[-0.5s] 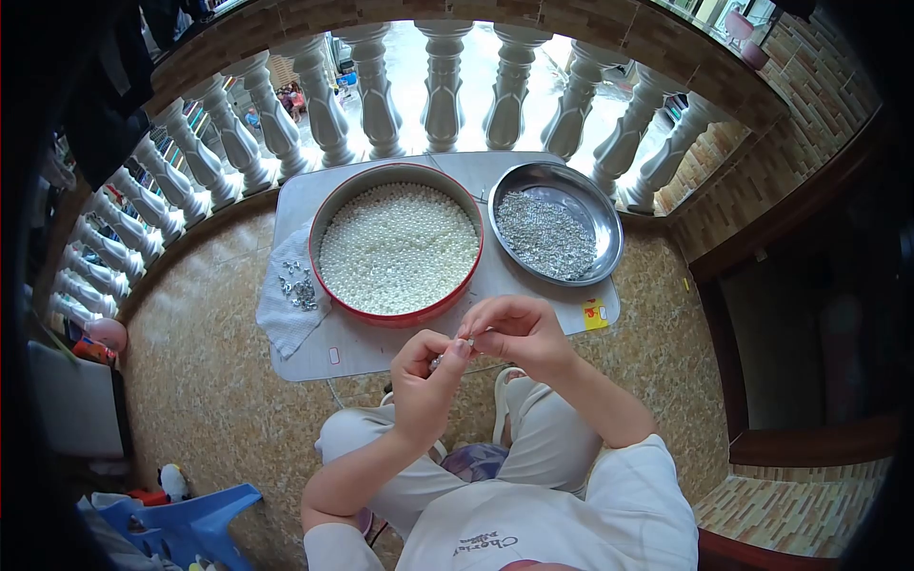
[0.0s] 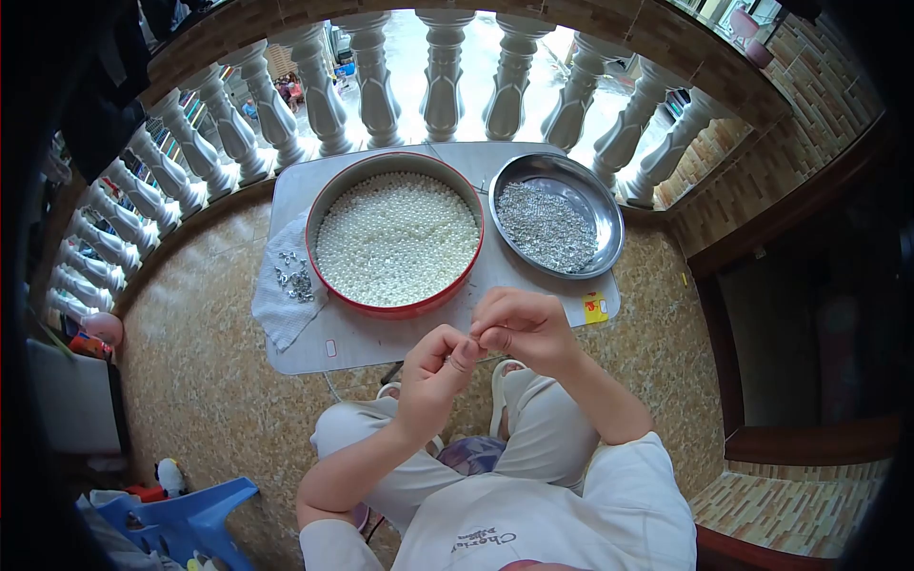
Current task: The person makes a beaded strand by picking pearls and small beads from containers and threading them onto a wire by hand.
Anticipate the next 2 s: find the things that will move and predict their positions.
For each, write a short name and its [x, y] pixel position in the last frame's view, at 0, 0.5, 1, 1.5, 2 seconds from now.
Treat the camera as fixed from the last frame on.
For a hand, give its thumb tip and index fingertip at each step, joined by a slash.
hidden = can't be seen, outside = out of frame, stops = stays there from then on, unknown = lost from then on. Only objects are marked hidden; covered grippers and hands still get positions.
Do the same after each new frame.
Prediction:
thin wire with threaded beads: [470, 340] [475, 325] [485, 339] [456, 364] [461, 367]
left hand: [466, 344]/[474, 355] [468, 325]/[474, 343] [478, 340]/[480, 354] [481, 348]/[485, 351] [494, 357]/[495, 355]
right hand: [480, 339]/[477, 334] [505, 254]/[503, 246] [532, 228]/[534, 226] [530, 306]/[524, 294] [507, 358]/[513, 339]

